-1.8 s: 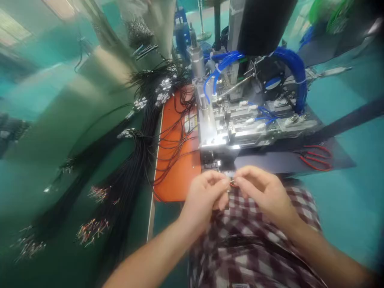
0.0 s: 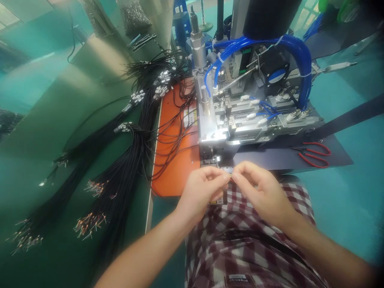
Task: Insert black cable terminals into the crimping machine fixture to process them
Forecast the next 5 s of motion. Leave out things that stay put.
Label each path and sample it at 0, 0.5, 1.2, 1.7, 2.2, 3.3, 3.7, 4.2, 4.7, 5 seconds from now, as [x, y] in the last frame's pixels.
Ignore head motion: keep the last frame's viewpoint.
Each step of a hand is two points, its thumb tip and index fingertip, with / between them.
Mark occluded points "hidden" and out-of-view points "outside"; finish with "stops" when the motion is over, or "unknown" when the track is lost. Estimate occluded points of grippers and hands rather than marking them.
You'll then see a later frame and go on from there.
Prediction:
black cable with colored wire ends: [231, 176] [229, 176] [228, 175] [229, 179] [233, 179] [233, 179] [231, 176] [228, 169] [225, 162] [224, 162]
left hand: [231, 176]/[230, 182] [231, 176]/[227, 182] [228, 173]/[225, 181] [227, 174]/[226, 181] [233, 176]/[230, 183] [234, 177]/[230, 186] [233, 178]/[230, 184] [226, 168]/[225, 175] [227, 162]/[224, 170] [226, 161]/[224, 168]
right hand: [234, 173]/[236, 184] [233, 174]/[238, 186] [227, 172]/[233, 183] [234, 178]/[236, 187] [236, 177]/[240, 186] [238, 170]/[239, 179] [232, 173]/[232, 181] [235, 158]/[230, 168] [229, 160]/[231, 169] [229, 161]/[231, 171]

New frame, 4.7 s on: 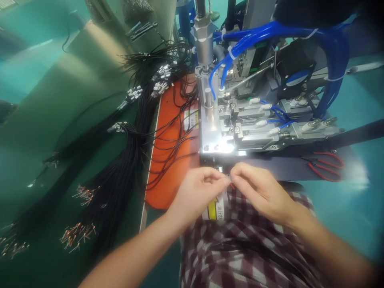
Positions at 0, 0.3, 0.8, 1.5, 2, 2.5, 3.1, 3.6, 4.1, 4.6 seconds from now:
black cable with colored wire ends: [230, 179] [229, 179] [229, 179] [228, 178] [221, 171] stops
left hand: [232, 179]/[228, 187] [231, 179]/[229, 187] [229, 180]/[229, 184] [228, 179]/[227, 184] [212, 173]/[218, 175] [206, 175]/[220, 171] [209, 174]/[220, 166] [210, 173]/[218, 169] [210, 173]/[220, 170] [207, 175]/[222, 170]
right hand: [235, 177]/[237, 188] [234, 178]/[236, 189] [232, 174]/[234, 182] [229, 178]/[231, 183] [226, 169]/[230, 177] [225, 167]/[228, 177] [225, 166]/[226, 173] [221, 173]/[224, 176] [225, 168]/[226, 173] [223, 167]/[226, 175]

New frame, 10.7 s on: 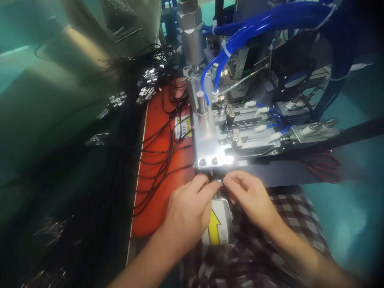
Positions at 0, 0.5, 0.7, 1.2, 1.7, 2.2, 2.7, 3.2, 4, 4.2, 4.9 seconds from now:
black cable with colored wire ends: [220, 182] [221, 182] [220, 182] [220, 181] [221, 183] [221, 183] [217, 184] [222, 190] [220, 187] [217, 185] [221, 183]
left hand: [204, 194]/[219, 185] [205, 195]/[220, 185] [205, 194]/[219, 185] [206, 195]/[220, 185] [205, 195]/[219, 186] [206, 193]/[222, 185] [209, 191]/[217, 186] [223, 191]/[221, 195] [215, 186]/[220, 192] [214, 190]/[220, 183] [208, 194]/[218, 185]
right hand: [224, 178]/[225, 186] [225, 177]/[228, 190] [222, 179]/[228, 190] [225, 182]/[224, 187] [222, 180]/[225, 191] [225, 178]/[228, 193] [227, 183]/[226, 190] [228, 191]/[228, 196] [227, 187]/[229, 196] [228, 183]/[231, 192] [227, 184]/[228, 190]

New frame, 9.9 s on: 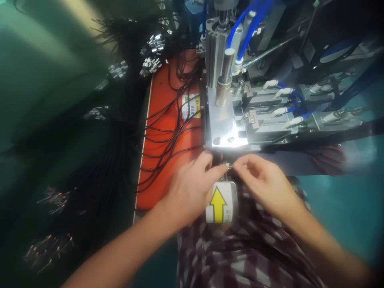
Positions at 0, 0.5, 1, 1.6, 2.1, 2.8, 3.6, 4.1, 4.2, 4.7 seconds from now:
black cable with colored wire ends: [229, 166] [228, 166] [226, 165] [227, 165] [230, 165] [226, 165] [216, 169] stops
left hand: [213, 174]/[225, 167] [213, 175]/[225, 167] [212, 174]/[224, 167] [211, 174]/[223, 169] [214, 176]/[225, 167] [215, 173]/[224, 169] [191, 175]/[204, 168] [190, 172]/[204, 167] stops
right hand: [236, 167]/[235, 172] [234, 162]/[233, 167] [230, 165]/[227, 167] [234, 163]/[232, 168] [239, 155]/[239, 175] [234, 162]/[235, 174] [235, 164]/[234, 172] [238, 161]/[235, 174] [234, 167]/[236, 176] [234, 163]/[236, 176]

